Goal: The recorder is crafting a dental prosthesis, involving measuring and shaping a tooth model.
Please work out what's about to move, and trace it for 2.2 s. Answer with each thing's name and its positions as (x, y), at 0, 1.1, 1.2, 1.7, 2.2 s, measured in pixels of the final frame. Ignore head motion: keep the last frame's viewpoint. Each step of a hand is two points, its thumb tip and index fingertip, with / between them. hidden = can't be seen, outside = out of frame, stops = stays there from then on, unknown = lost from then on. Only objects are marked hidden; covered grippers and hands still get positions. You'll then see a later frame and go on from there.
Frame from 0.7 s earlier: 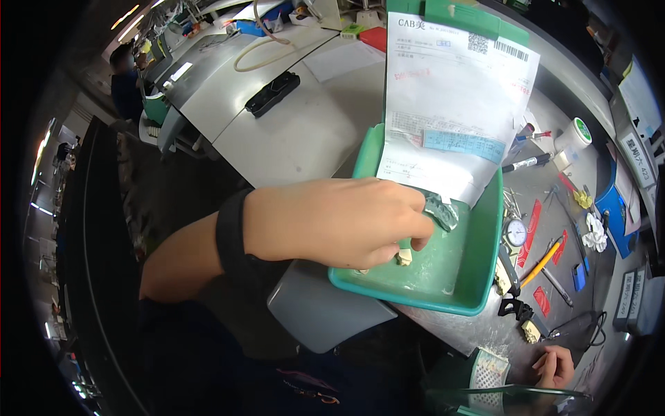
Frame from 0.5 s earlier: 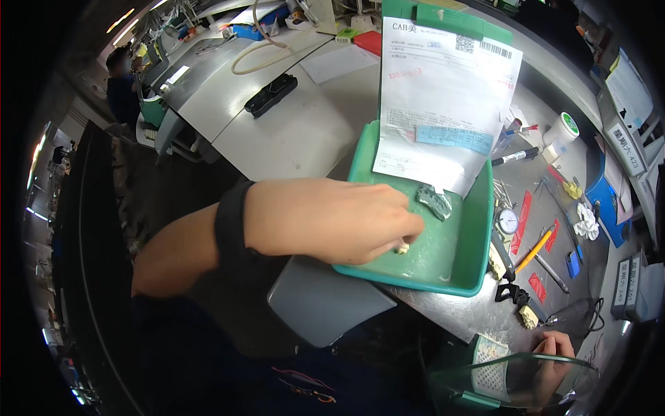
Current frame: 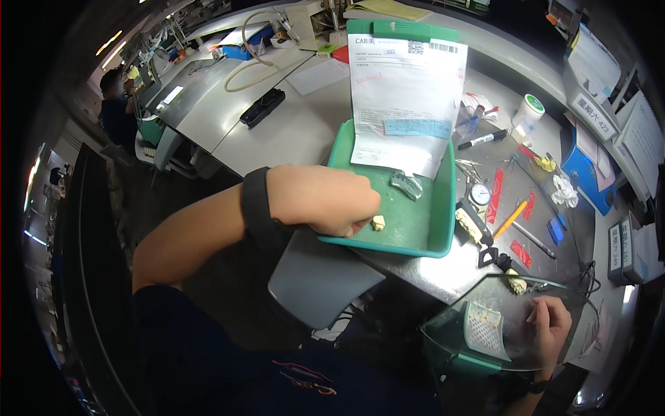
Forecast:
small cream tooth model: (378, 223) (381, 214) (378, 211) (171, 311) hidden
left hand: (344, 229)/(338, 225) (376, 217)/(373, 200) (373, 214)/(368, 197) (162, 310)/(168, 290) (309, 325)/(293, 327)
right hand: (543, 302)/(535, 303) (544, 305)/(537, 305) (534, 335)/(528, 335) (461, 356)/(459, 356) (394, 334)/(392, 330)

